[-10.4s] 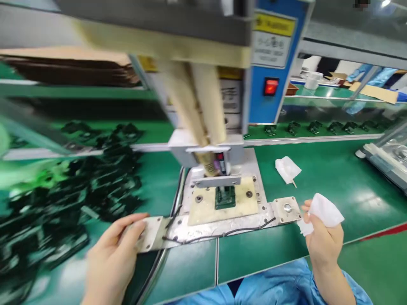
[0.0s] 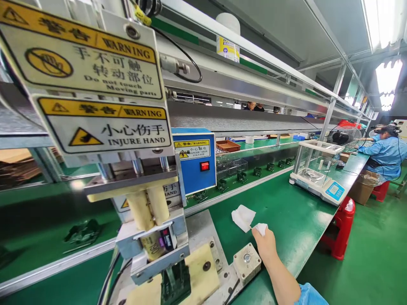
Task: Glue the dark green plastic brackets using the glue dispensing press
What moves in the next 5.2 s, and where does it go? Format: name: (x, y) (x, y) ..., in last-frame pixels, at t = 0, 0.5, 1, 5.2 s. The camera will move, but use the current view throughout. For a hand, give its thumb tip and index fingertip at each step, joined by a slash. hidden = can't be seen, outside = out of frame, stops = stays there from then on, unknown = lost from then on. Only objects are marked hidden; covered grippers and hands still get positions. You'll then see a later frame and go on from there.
white wiping tissue: (261, 229) (267, 232) (268, 230) (268, 247)
right hand: (255, 229)/(254, 235) (257, 233)/(261, 234) (257, 234)/(262, 232) (259, 249)/(261, 253)

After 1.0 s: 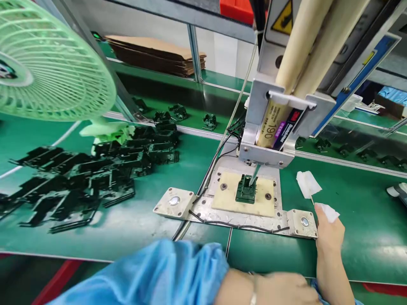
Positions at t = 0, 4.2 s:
white wiping tissue: (329, 212) (322, 225)
left hand: outside (233, 196)/(230, 187)
right hand: (315, 205)/(317, 207) (313, 218)/(309, 221)

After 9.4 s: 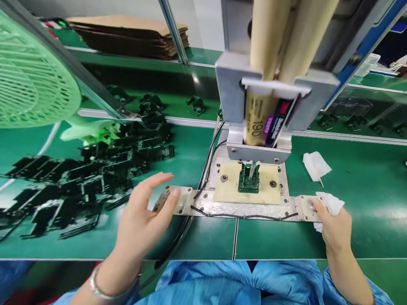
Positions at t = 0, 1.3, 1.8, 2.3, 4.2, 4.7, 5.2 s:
white wiping tissue: (329, 205) outside outside outside hidden (332, 224) (335, 222)
dark green plastic bracket: (249, 178) hidden outside (247, 287) hidden hidden hidden

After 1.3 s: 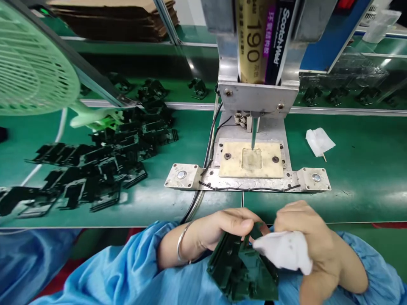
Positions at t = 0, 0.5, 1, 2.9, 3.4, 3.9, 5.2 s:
white wiping tissue: (286, 251) (282, 253) (302, 254) hidden (333, 195) (336, 193) (329, 175)
dark green plastic bracket: hidden (248, 271) (252, 234) hidden hidden hidden hidden
dark green plastic bracket: hidden hidden hidden hidden hidden (237, 177) (251, 153)
right hand: outside/(292, 259) outside/(283, 263) (282, 243)/(295, 247) unknown

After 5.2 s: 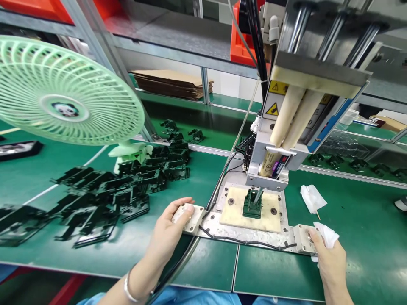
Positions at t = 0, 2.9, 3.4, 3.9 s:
white wiping tissue: (326, 236) (320, 226) (321, 227) (325, 235)
right hand: (311, 228)/(315, 228) (306, 223)/(308, 217) (307, 223)/(309, 217) (310, 229)/(311, 224)

